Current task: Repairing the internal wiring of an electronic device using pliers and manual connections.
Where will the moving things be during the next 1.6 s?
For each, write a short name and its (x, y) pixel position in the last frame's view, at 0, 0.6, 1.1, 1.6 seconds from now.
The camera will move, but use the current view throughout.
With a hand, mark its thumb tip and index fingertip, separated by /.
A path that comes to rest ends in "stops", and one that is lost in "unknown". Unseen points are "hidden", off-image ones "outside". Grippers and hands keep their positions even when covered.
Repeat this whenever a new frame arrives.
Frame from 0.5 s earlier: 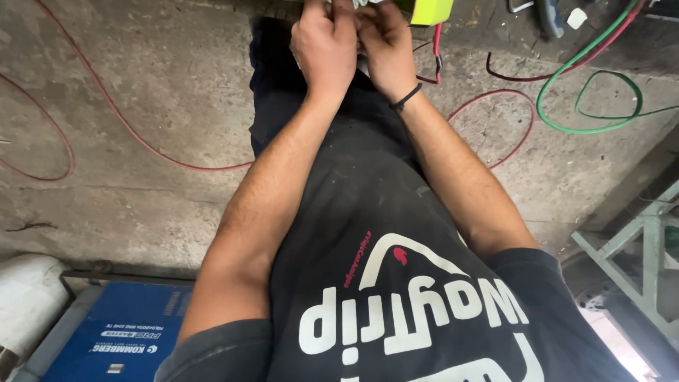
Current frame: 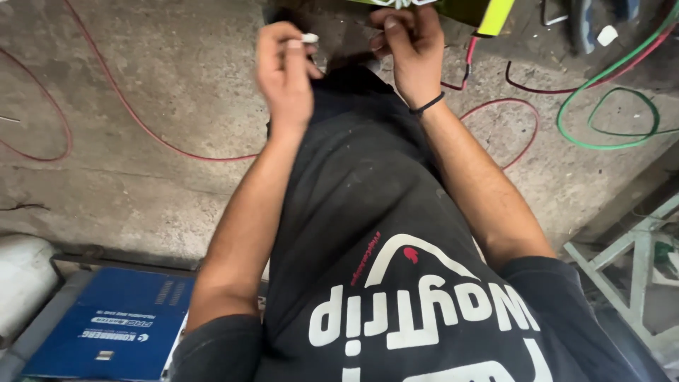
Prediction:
small white plastic connector: (310, 38) (232, 26) (217, 24) (219, 28)
left hand: (292, 38)/(297, 34) (221, 35)/(225, 30) (202, 24)/(210, 26) (205, 25)/(212, 26)
right hand: (391, 17)/(398, 19) outside/(387, 6) (387, 4)/(375, 18) (388, 4)/(377, 27)

